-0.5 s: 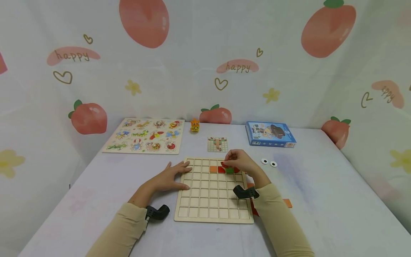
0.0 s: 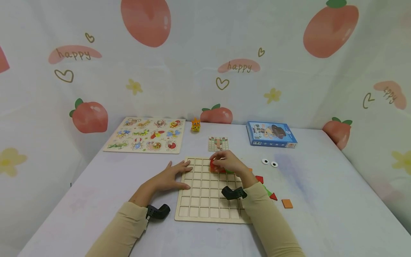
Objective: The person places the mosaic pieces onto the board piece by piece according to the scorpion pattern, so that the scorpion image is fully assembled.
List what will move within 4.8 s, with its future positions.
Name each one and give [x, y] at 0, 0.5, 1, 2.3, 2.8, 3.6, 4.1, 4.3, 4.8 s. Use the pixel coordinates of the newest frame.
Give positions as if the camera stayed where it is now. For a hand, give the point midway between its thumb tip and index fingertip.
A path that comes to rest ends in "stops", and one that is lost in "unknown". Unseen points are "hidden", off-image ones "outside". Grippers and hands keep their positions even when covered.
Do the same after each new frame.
red quarter-circle tile: [213, 163] [206, 169] stops
right hand: [209, 162] [204, 167] [204, 168] [224, 164] [239, 172] [257, 186] [258, 189] stops

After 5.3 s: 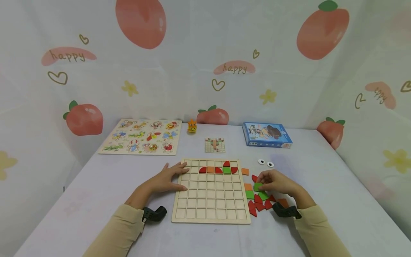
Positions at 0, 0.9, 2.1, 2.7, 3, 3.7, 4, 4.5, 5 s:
green square tile: [258, 187] [235, 173] [199, 165] [195, 168] stops
right hand: [256, 188] [233, 173] [197, 164] [193, 168] [192, 168] [191, 169] [191, 170] [196, 166] [218, 164]

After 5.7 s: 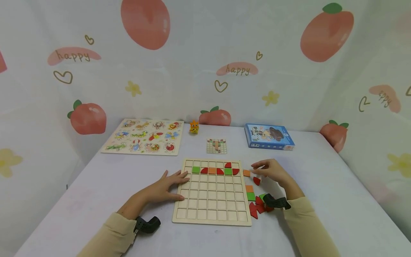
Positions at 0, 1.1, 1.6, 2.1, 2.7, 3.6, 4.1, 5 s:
red quarter-circle tile: [257, 181] [256, 180] [256, 181] [256, 181] [256, 180] [225, 165] [209, 160] [197, 159]
right hand: [251, 170] [253, 182] [252, 182] [253, 183] [253, 180] [222, 165] [207, 159] [194, 156]

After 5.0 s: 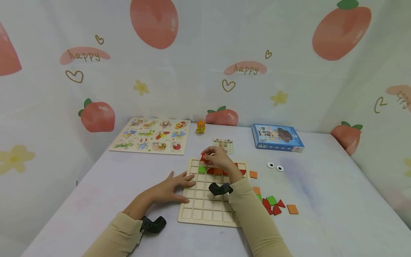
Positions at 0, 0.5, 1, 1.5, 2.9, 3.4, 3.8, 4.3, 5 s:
right hand: [200, 156] [198, 162] [198, 163] [197, 164] [239, 173] [257, 185] [268, 199] [274, 213] [274, 213]

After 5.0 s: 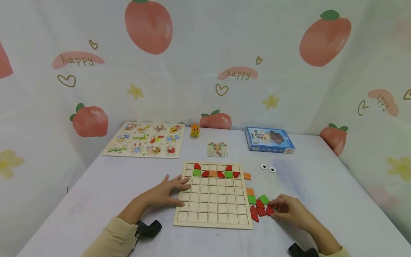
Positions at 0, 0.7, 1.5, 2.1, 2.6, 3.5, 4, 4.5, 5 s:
red quarter-circle tile: [270, 211] [268, 205] [230, 177] [199, 169] [190, 170] stops
right hand: [267, 213] [266, 206] [227, 175] [196, 169] [187, 170] [186, 172] [192, 165] [217, 155] [247, 157]

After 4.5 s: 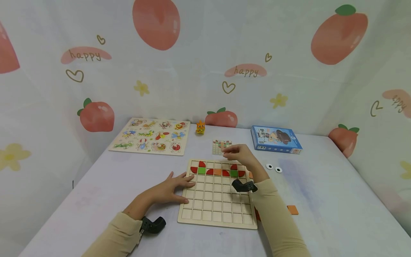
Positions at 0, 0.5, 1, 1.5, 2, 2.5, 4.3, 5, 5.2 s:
round white eye piece: [278, 170] [278, 170] [278, 170] [279, 170] [279, 169] [275, 165] [225, 166] stops
right hand: [222, 154] [253, 157] [271, 161] [276, 169] [278, 170] [272, 165] [223, 165] [226, 160] [235, 155]

